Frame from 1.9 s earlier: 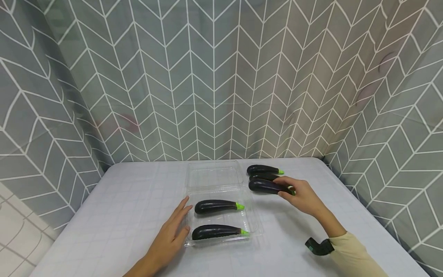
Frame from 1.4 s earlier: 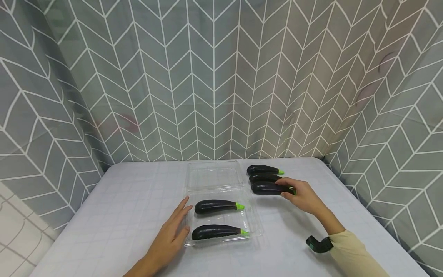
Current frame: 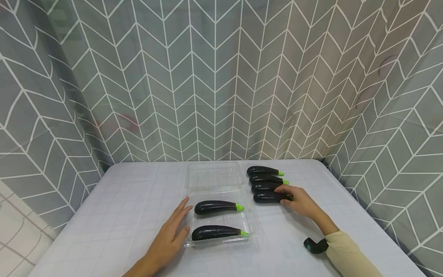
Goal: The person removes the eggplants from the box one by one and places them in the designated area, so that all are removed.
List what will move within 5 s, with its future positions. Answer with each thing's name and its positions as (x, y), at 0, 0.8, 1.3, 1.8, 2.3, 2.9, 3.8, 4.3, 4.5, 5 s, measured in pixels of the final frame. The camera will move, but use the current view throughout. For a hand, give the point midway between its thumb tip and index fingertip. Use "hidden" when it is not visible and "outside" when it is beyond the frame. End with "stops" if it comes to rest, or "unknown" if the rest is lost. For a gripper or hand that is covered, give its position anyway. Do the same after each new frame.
right hand: (278, 198) (280, 197) (276, 191) (258, 187) (242, 189) (228, 197) (222, 207) stops

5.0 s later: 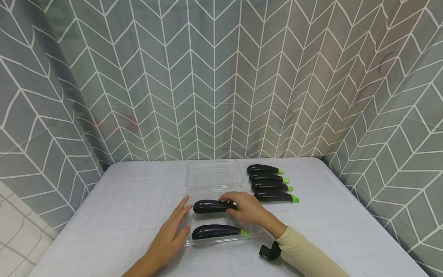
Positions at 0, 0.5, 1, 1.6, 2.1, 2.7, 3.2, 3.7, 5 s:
dark purple eggplant with green stem: (215, 206) (215, 204) (215, 202) (218, 199) (223, 197) (234, 195) (243, 195) (253, 193) (273, 196)
right hand: (221, 208) (221, 205) (222, 204) (225, 200) (230, 198) (242, 197) (251, 198) (262, 196) (281, 199)

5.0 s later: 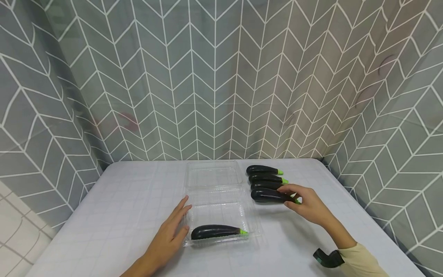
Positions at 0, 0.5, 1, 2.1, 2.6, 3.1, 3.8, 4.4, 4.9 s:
dark purple eggplant with green stem: (273, 196) (276, 199) (279, 205) stops
right hand: (281, 200) (286, 202) (287, 207) (285, 209) (287, 207) (287, 206) (274, 194) (253, 197) (234, 210)

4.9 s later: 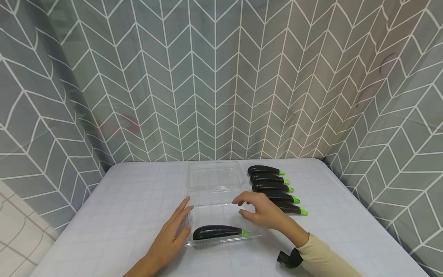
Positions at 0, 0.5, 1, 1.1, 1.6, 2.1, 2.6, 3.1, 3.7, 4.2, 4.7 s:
dark purple eggplant with green stem: (219, 232) (219, 232) (219, 232) (219, 230) (218, 229) (220, 225) (220, 221) (220, 220) (220, 217) (223, 210) (232, 204)
right hand: (235, 210) (223, 226) (223, 230) (223, 229) (223, 231) (224, 225) (224, 223) (225, 222) (226, 219) (229, 212) (238, 207)

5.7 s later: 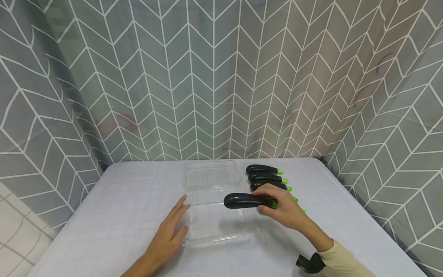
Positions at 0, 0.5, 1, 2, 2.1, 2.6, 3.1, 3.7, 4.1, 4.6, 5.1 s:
dark purple eggplant with green stem: (249, 201) (260, 202) (267, 203) (273, 204) (274, 204) (276, 203) (279, 205) (281, 208) (282, 213) stops
right hand: (254, 204) (265, 204) (273, 205) (280, 206) (280, 206) (283, 206) (284, 207) (288, 211) (289, 215) (290, 218) (290, 219)

